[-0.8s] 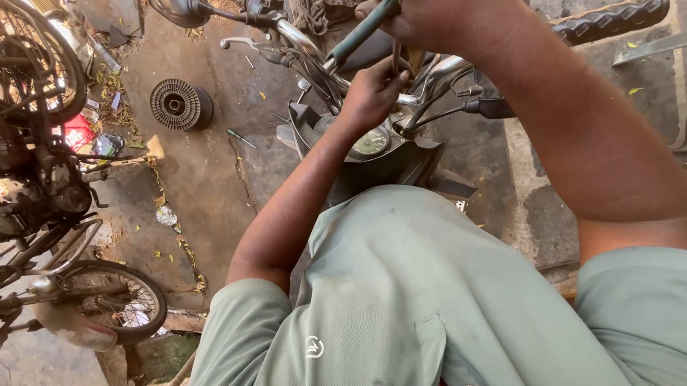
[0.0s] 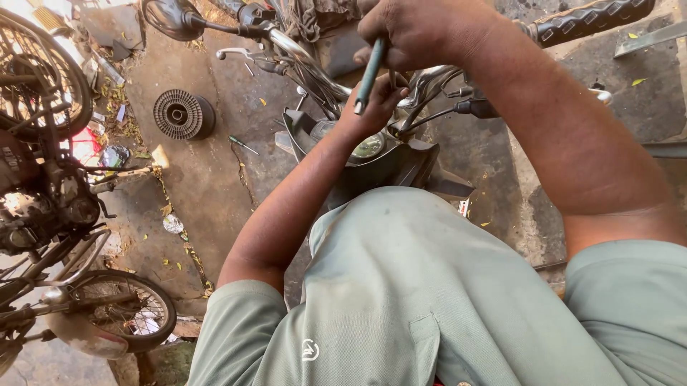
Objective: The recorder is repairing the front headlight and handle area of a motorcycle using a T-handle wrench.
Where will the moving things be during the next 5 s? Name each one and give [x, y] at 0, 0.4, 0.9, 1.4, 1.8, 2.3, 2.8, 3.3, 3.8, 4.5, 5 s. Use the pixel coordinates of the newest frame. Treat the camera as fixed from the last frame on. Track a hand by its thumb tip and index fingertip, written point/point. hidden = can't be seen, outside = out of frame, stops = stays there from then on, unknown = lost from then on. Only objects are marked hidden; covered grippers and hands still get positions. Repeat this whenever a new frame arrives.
T-handle wrench with green grip: [381, 56] [398, 41] [392, 43] [380, 46] [371, 54] [370, 51] [369, 52] [370, 61] [370, 64] [511, 53] [670, 213]
left hand: [408, 93]/[404, 93] [330, 57]/[331, 46] [372, 55]/[365, 25] [349, 40]/[344, 45] [347, 39]/[333, 39] [338, 41]/[326, 41] [336, 40]/[325, 41] [330, 38]/[326, 41] [330, 43]/[323, 47] [368, 147]/[355, 131] [352, 149]/[346, 144]
right hand: [362, 58]/[385, 46] [371, 21]/[384, 16] [384, 31]/[389, 17] [372, 23]/[377, 25] [356, 26]/[377, 28] [352, 37]/[375, 31] [362, 35]/[374, 33] [351, 40]/[377, 35] [368, 35]/[375, 35] [543, 55]/[556, 44] [665, 221]/[679, 227]

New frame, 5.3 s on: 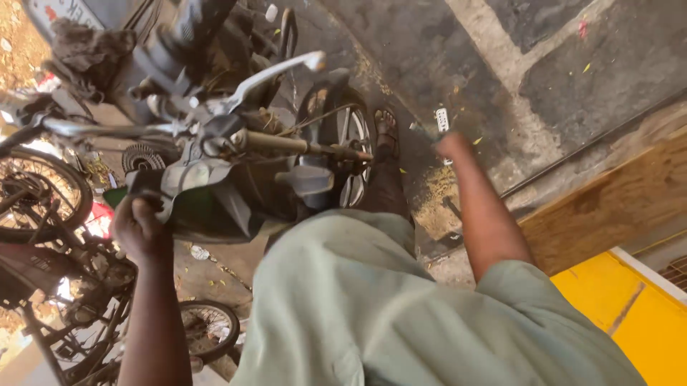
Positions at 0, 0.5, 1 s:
T-handle wrench with green grip: [432, 137] [414, 147] [460, 105]
left hand: [145, 199]/[163, 201] [123, 192]/[126, 190] [314, 295]/[316, 306]
right hand: [435, 145]/[443, 138] [413, 151]/[422, 147] [450, 120]/[471, 113]

